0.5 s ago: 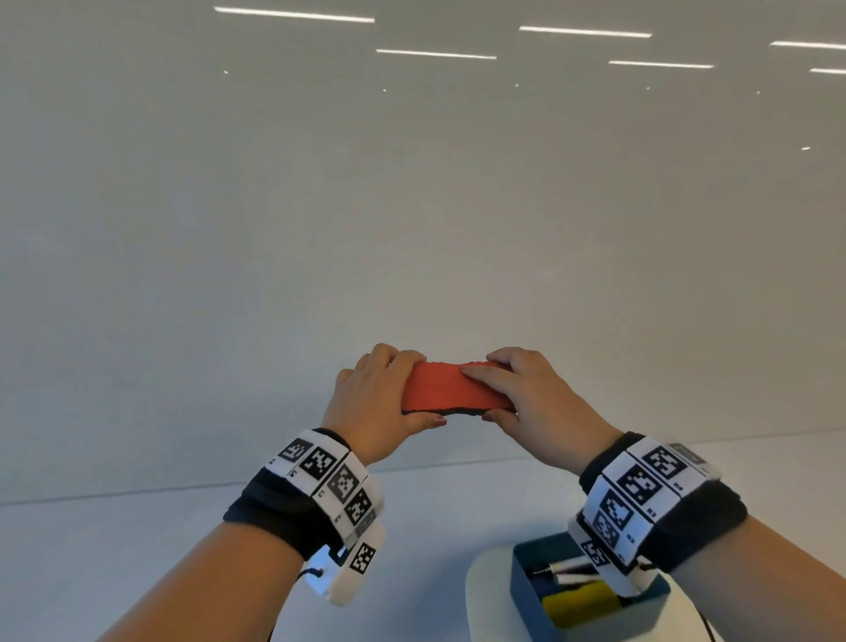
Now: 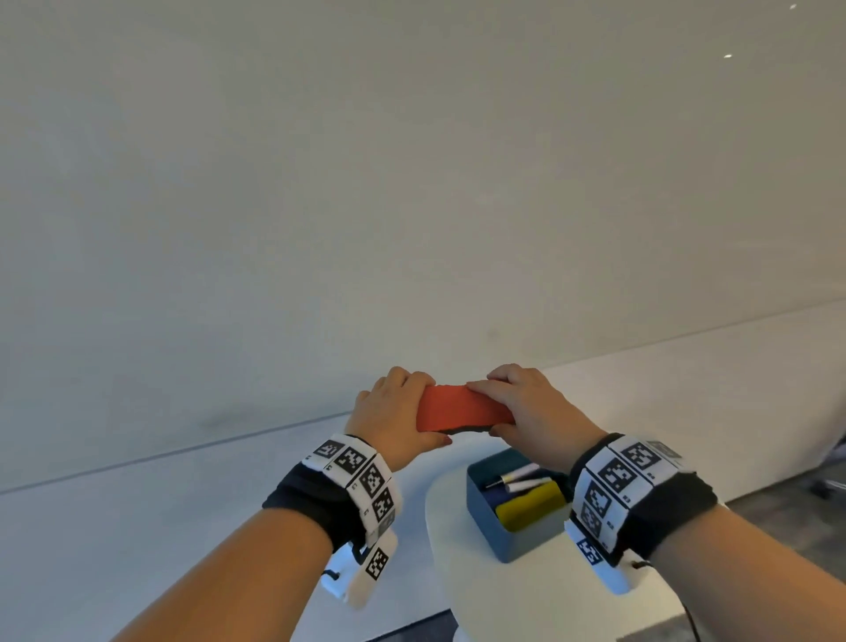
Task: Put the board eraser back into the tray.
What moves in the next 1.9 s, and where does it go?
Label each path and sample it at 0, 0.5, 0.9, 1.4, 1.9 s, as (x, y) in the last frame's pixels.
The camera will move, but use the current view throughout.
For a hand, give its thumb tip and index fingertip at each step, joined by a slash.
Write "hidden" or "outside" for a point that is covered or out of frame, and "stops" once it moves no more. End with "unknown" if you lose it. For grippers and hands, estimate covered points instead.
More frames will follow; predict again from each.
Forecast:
red board eraser: (461, 409) (522, 455) (537, 478) (532, 483) (529, 481)
left hand: (455, 435)/(435, 381) (514, 476)/(496, 432) (526, 497)/(510, 463) (519, 503)/(505, 474) (523, 496)/(504, 460)
right hand: (491, 422)/(464, 378) (552, 462)/(521, 431) (567, 483)/(534, 458) (562, 483)/(525, 466) (550, 483)/(531, 466)

